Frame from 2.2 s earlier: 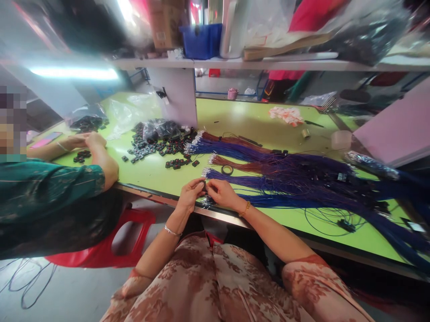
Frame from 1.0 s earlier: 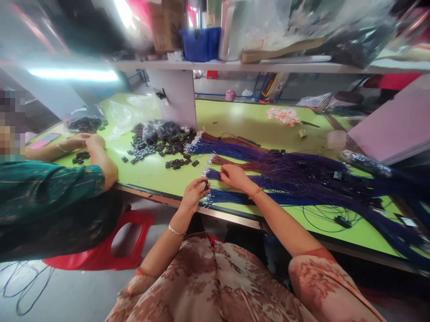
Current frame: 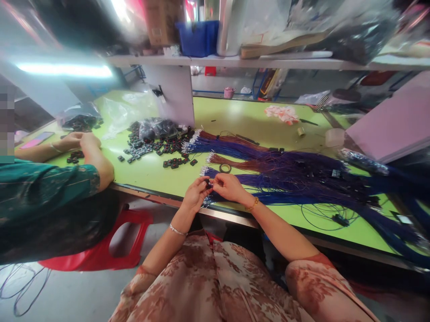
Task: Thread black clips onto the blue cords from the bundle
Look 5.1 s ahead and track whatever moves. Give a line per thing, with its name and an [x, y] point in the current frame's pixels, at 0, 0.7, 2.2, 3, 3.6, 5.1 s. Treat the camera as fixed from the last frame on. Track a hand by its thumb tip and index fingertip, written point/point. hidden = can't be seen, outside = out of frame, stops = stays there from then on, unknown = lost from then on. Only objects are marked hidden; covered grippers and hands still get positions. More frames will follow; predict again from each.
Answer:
left hand: [207, 182]/[208, 178] [213, 182]/[210, 180] [212, 182]/[210, 180] [212, 181]/[212, 178] [214, 182]/[214, 179] [199, 168]/[201, 162]
right hand: [214, 185]/[218, 188] [215, 186]/[216, 189] [225, 160]/[225, 162] [220, 181]/[222, 183] [220, 183]/[220, 182] [277, 163]/[275, 162]

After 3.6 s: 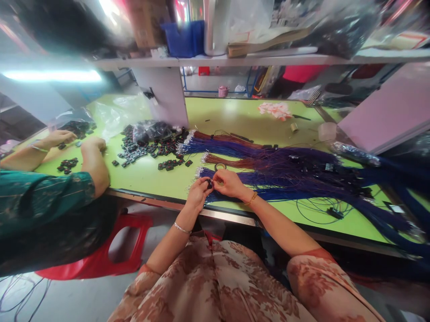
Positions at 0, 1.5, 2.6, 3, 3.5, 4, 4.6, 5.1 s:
small black clip: hidden hidden [197, 186] [191, 179] [193, 185] [195, 185] stops
left hand: [209, 182]/[209, 179] [193, 169]/[195, 163] [198, 190]/[203, 185] [190, 180]/[189, 174] [191, 184]/[192, 178] [193, 184]/[193, 179] [198, 185]/[195, 183] [197, 184]/[195, 182]
right hand: [215, 183]/[215, 183] [270, 161]/[268, 159] [229, 177]/[231, 179] [207, 178]/[207, 181] [199, 184]/[203, 188] [201, 187]/[205, 190] [202, 191]/[203, 193] [223, 174]/[224, 176]

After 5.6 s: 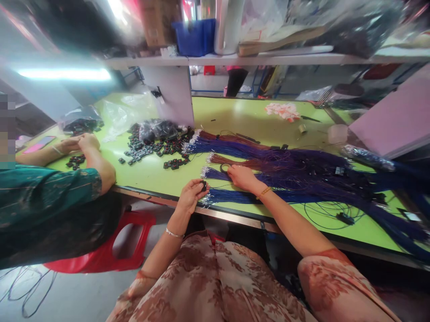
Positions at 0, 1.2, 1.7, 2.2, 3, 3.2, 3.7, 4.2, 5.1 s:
small black clip: [204, 185] [206, 183] [210, 182] [211, 183] stops
left hand: [204, 184]/[202, 182] [206, 183]/[203, 180] [208, 181]/[208, 177] [210, 182]/[209, 178] [215, 182]/[211, 180] [216, 181]/[211, 179] [215, 181]/[211, 179] stops
right hand: [231, 175]/[231, 175] [213, 173]/[212, 174] [215, 182]/[219, 184] [217, 184]/[220, 187] [217, 185]/[218, 187] [221, 176]/[222, 179] [237, 162]/[237, 164] [220, 158]/[219, 160] [220, 181]/[220, 181]

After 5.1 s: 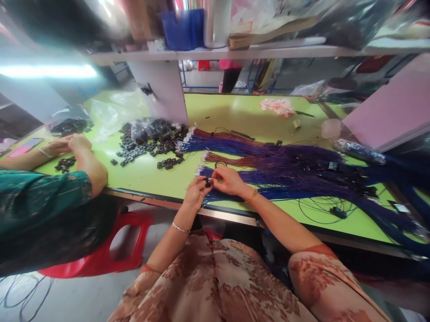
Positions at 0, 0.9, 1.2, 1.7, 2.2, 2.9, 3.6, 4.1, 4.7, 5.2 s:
small black clip: [208, 183] [210, 184] [211, 182] [304, 163] hidden hidden hidden hidden hidden hidden
small black clip: hidden hidden hidden hidden hidden hidden hidden [170, 175] [180, 179] [190, 184]
left hand: [206, 182]/[204, 179] [209, 182]/[207, 180] [210, 179]/[208, 178] [211, 179]/[209, 178] [171, 153]/[167, 146] [149, 153]/[144, 149] [160, 163]/[160, 158] [175, 177]/[172, 172] [180, 177]/[180, 171] [189, 182]/[191, 176]
right hand: [214, 180]/[214, 180] [214, 182]/[214, 182] [218, 186]/[215, 179] [300, 167]/[306, 164] [233, 180]/[230, 178] [212, 189]/[212, 190] [212, 189]/[213, 191] [212, 185]/[213, 187] [204, 187]/[204, 188] [199, 187]/[199, 189]

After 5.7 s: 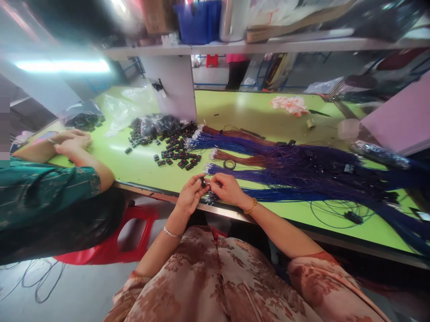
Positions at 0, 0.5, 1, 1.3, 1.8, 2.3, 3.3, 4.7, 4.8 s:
small black clip: [203, 182] [205, 183] [207, 185] [208, 184] [211, 182] [212, 183] [216, 183] [216, 180] [217, 180]
blue cord with metal tip: [271, 194] [272, 194] [273, 194] [277, 195] [281, 195] [279, 194] stops
left hand: [202, 179]/[203, 176] [206, 182]/[203, 178] [209, 182]/[205, 180] [210, 182]/[206, 180] [213, 180]/[209, 178] [212, 180]/[210, 177] [218, 182]/[213, 178] [217, 179]/[213, 177] [217, 178]/[213, 176]
right hand: [211, 183]/[214, 188] [211, 185]/[215, 191] [212, 187]/[212, 191] [224, 172]/[223, 175] [231, 165]/[231, 168] [220, 180]/[222, 184] [221, 183]/[223, 188] [220, 161]/[220, 162] [221, 164]/[221, 166]

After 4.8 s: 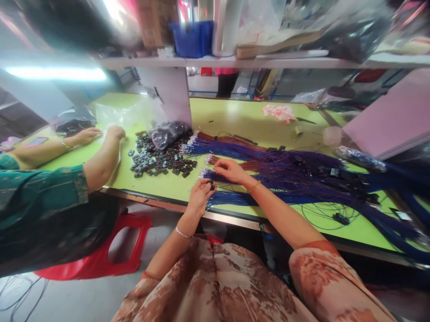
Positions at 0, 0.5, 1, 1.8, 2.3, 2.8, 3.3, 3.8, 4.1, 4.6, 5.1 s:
small black clip: hidden hidden hidden hidden hidden hidden hidden [183, 173] [182, 178] [196, 185] [199, 186]
left hand: [212, 183]/[208, 182] [214, 183]/[211, 181] [214, 183]/[212, 181] [219, 184]/[215, 183] [211, 185]/[208, 181] [201, 179]/[200, 177] [184, 177]/[184, 173] [185, 176]/[184, 172] [182, 177]/[180, 171] [195, 182]/[196, 180] [201, 179]/[199, 180]
right hand: [215, 170]/[216, 172] [222, 183]/[223, 186] [222, 185]/[223, 188] [220, 188]/[222, 189] [300, 161]/[302, 162] [256, 181]/[255, 182] [234, 189]/[235, 188] [227, 188]/[226, 188] [206, 187]/[206, 189] [204, 187]/[204, 188] [203, 184]/[205, 185]

